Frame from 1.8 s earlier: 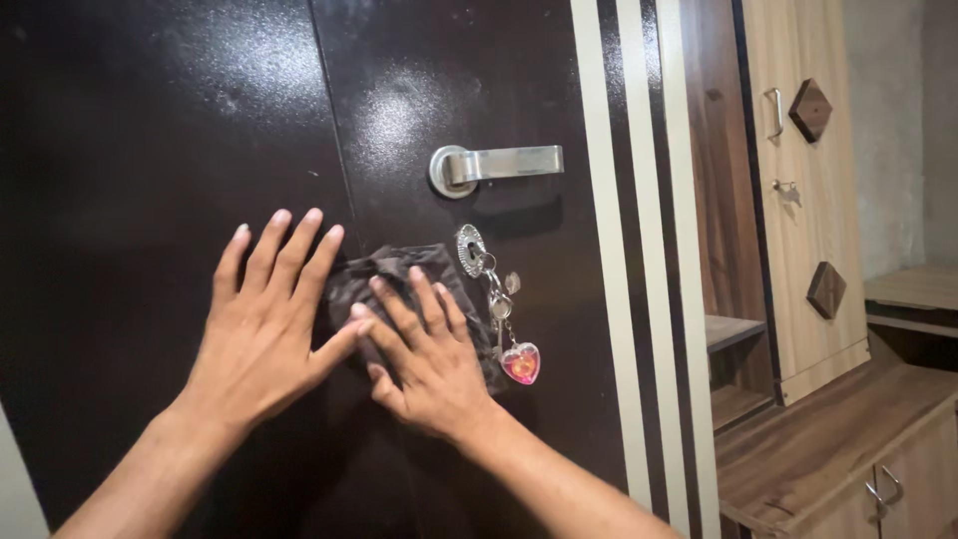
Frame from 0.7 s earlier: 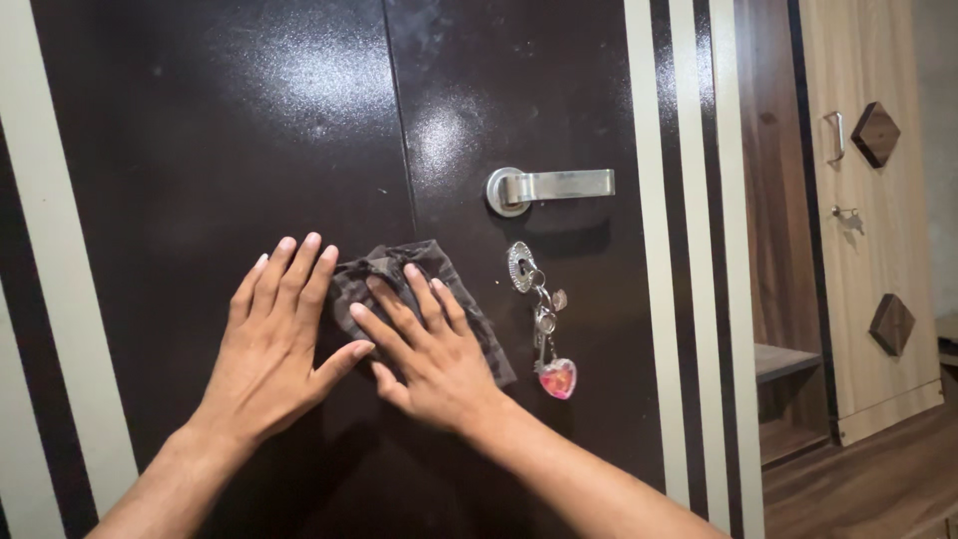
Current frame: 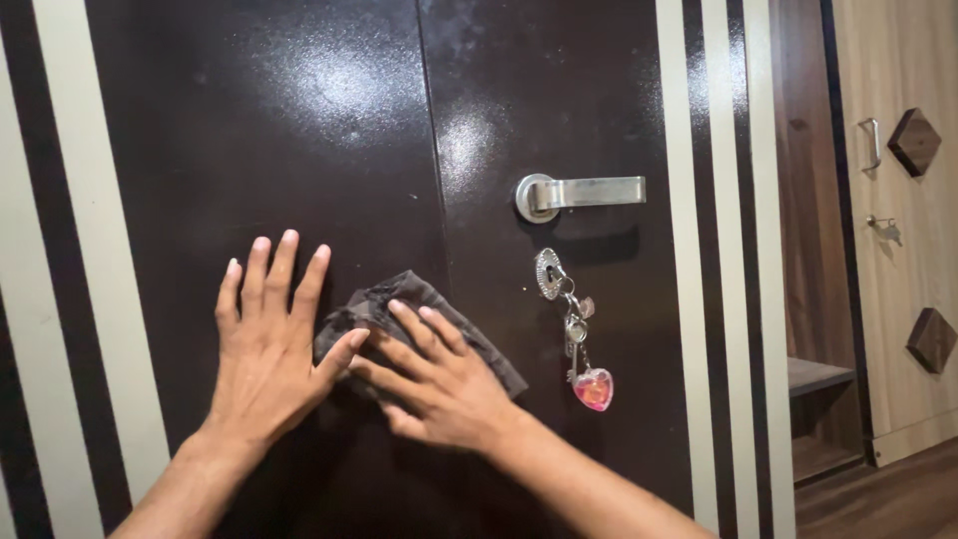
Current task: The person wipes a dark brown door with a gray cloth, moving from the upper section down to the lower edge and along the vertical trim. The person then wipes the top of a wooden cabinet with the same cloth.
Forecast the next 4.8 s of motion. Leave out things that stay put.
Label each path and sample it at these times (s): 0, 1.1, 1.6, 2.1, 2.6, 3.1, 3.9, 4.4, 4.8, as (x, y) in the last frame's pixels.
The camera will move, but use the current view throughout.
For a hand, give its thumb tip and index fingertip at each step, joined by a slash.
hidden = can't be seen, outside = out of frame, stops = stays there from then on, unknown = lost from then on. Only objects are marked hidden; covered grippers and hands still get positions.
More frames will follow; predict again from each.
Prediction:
gray cloth: (416, 341) (370, 240) (388, 254) (350, 282) (324, 287) (276, 296) (279, 303) (237, 271) (235, 248)
left hand: (362, 329)/(316, 247) (312, 328)/(240, 238) (282, 327)/(214, 236) (290, 330)/(216, 246) (265, 337)/(181, 251) (229, 353)/(169, 265) (220, 346)/(121, 255) (171, 379)/(66, 297) (157, 398)/(55, 303)
right hand: (382, 405)/(349, 356) (322, 267)/(312, 196) (344, 293)/(325, 228) (318, 344)/(283, 277) (293, 359)/(247, 299) (221, 361)/(197, 281) (238, 386)/(191, 316) (180, 336)/(151, 259) (162, 295)/(143, 220)

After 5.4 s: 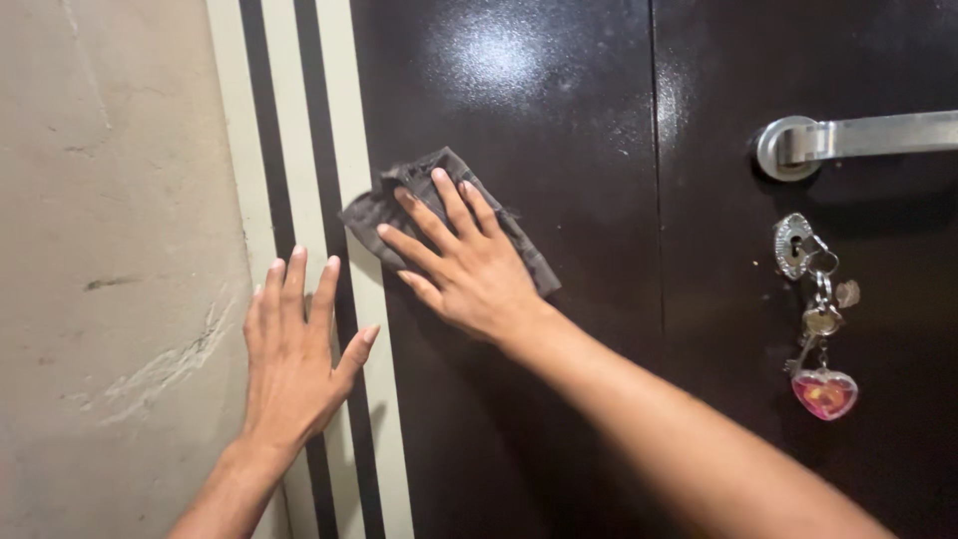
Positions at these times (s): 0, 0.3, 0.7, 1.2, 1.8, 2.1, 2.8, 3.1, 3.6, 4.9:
gray cloth: (446, 229) (415, 291) (409, 224) (401, 266) (368, 253) (319, 199) (375, 232) (326, 271) (372, 278) (397, 300)
left hand: (375, 331)/(330, 258) (370, 340)/(322, 267) (369, 342)/(324, 264) (354, 340)/(313, 263) (345, 344)/(299, 262) (343, 344)/(297, 257) (348, 353)/(314, 263) (348, 343)/(308, 258) (331, 365)/(278, 288) (347, 455)/(304, 376)
right hand: (404, 278)/(384, 223) (382, 355)/(348, 311) (366, 267)/(352, 209) (373, 329)/(344, 275) (337, 315)/(307, 264) (277, 243)/(258, 182) (333, 292)/(308, 236) (299, 320)/(255, 255) (331, 333)/(309, 269) (358, 356)/(339, 294)

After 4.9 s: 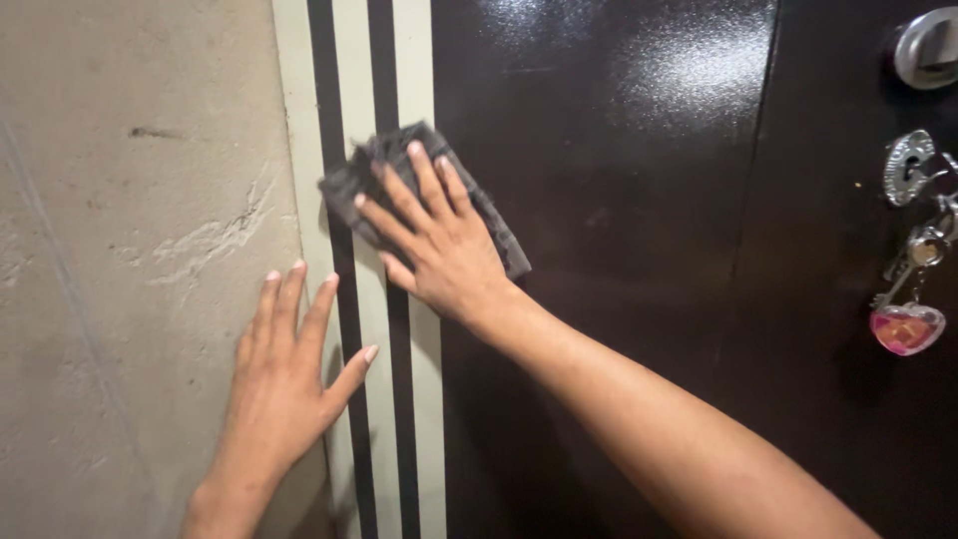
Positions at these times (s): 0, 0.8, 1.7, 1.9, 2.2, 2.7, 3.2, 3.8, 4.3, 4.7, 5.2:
gray cloth: (422, 207) (399, 237) (400, 290) (415, 219) (376, 256) (408, 239) (412, 282) (414, 326) (384, 281) (414, 212) (421, 281)
left hand: (370, 352)/(327, 275) (376, 352)/(315, 277) (369, 360)/(307, 278) (368, 359)/(307, 277) (372, 360)/(308, 277) (366, 367)/(316, 288) (365, 373)/(308, 294) (416, 386)/(355, 309) (403, 384)/(333, 310) (394, 383)/(325, 317) (395, 381)/(328, 313)
right hand: (383, 261)/(362, 196) (386, 303)/(345, 259) (395, 354)/(352, 324) (385, 279)/(358, 231) (344, 309)/(315, 255) (366, 281)/(350, 222) (383, 351)/(349, 299) (372, 382)/(344, 318) (351, 339)/(327, 285) (370, 257)/(354, 192) (392, 342)/(360, 291)

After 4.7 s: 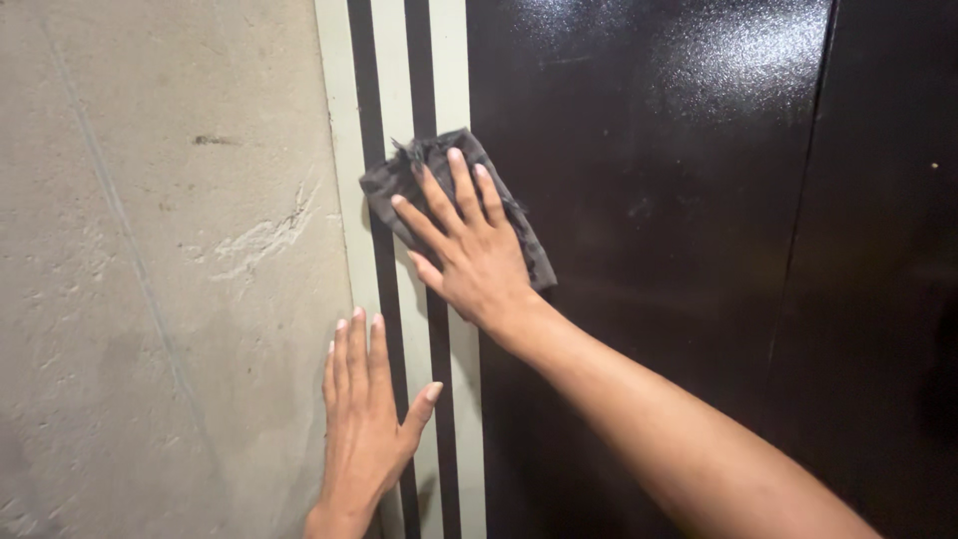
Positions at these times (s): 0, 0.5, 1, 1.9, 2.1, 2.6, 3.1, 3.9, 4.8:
gray cloth: (455, 214) (462, 282) (416, 242) (455, 280) (505, 306) (483, 265) (535, 256) (524, 297) (590, 311)
left hand: (438, 385)/(370, 319) (439, 384)/(373, 316) (438, 387)/(378, 322) (449, 384)/(396, 317) (450, 385)/(402, 318) (469, 392)/(428, 323) (479, 393)/(439, 325) (487, 395)/(444, 322) (489, 400)/(461, 323)
right hand: (411, 259)/(396, 195) (434, 343)/(402, 292) (383, 296)/(357, 240) (426, 337)/(397, 282) (458, 356)/(440, 293) (440, 314)/(423, 256) (483, 280)/(485, 219) (482, 350)/(467, 291) (540, 349)/(541, 288)

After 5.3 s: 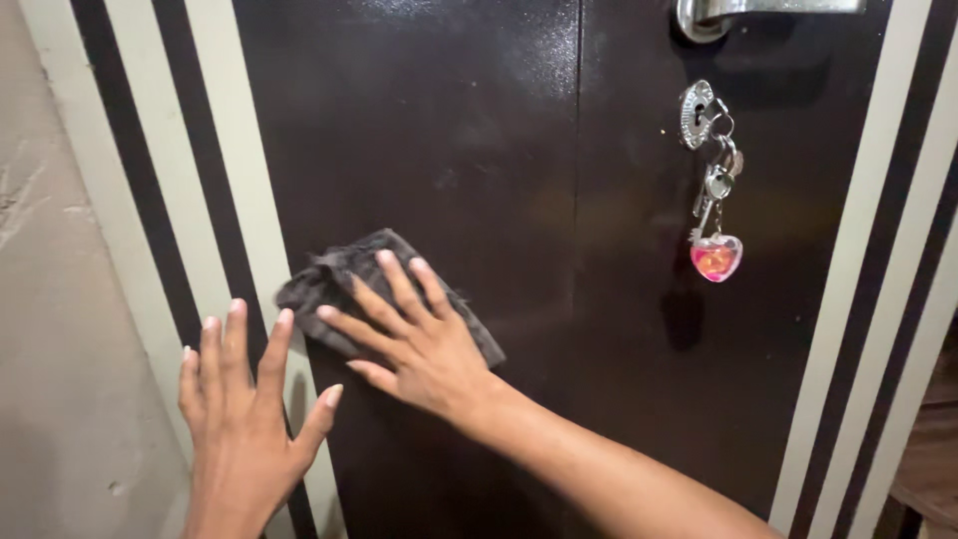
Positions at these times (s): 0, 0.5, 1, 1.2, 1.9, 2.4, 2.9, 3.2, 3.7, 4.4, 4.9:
gray cloth: (386, 305) (334, 235) (395, 238) (343, 232) (403, 208) (444, 229) (377, 284) (432, 204) (366, 273) (403, 284) (491, 227)
left hand: (335, 391)/(283, 315) (335, 386)/(284, 312) (338, 384)/(286, 311) (343, 381)/(286, 308) (350, 382)/(296, 308) (351, 381)/(297, 309) (334, 371)/(270, 302) (329, 373)/(266, 304) (331, 378)/(270, 306) (369, 383)/(317, 304) (376, 379)/(326, 304)
right hand: (351, 367)/(321, 304) (294, 288)/(272, 217) (352, 288)/(335, 221) (298, 285)/(281, 214) (356, 243)/(347, 171) (397, 262)/(387, 196) (344, 343)/(313, 280) (380, 232)/(379, 161) (333, 334)/(302, 270) (363, 337)/(343, 273) (439, 247)/(452, 182)

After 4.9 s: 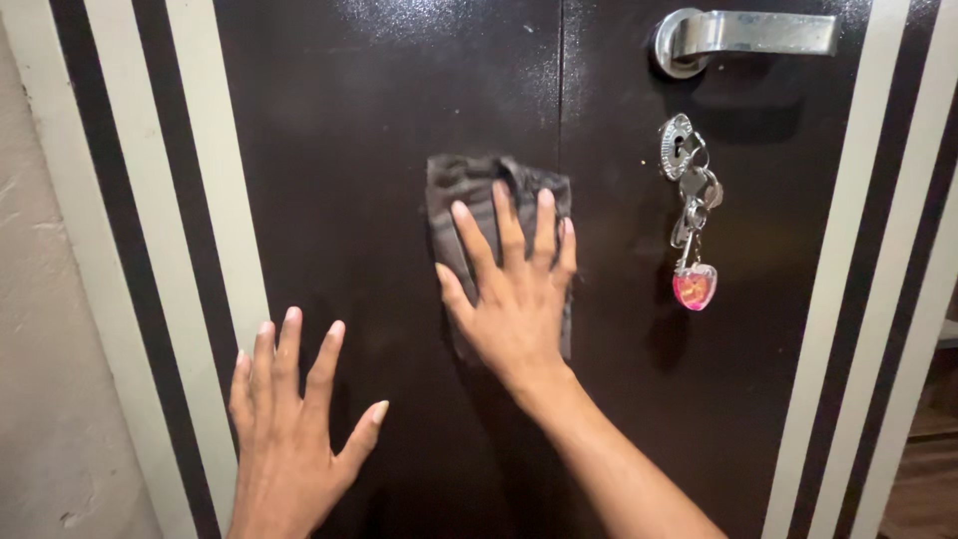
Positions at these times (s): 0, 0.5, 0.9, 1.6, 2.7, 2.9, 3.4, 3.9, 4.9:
gray cloth: (498, 252) (449, 319) (468, 276) (528, 287) (652, 325) (613, 349) (737, 330) (722, 373) (801, 328)
left hand: (382, 407)/(332, 329) (385, 410)/(339, 329) (404, 409)/(360, 329) (438, 406)/(405, 326) (591, 371)/(568, 299) (604, 361)/(595, 283) (695, 354)/(704, 272) (756, 329)/(802, 250) (760, 293)/(789, 218)
right hand: (445, 271)/(461, 207) (409, 375)/(392, 311) (421, 307)/(425, 244) (477, 318)/(495, 261) (601, 330)/(648, 290) (566, 386)/(572, 341) (688, 335)/(741, 299) (668, 398)/(681, 353) (744, 360)/(771, 309)

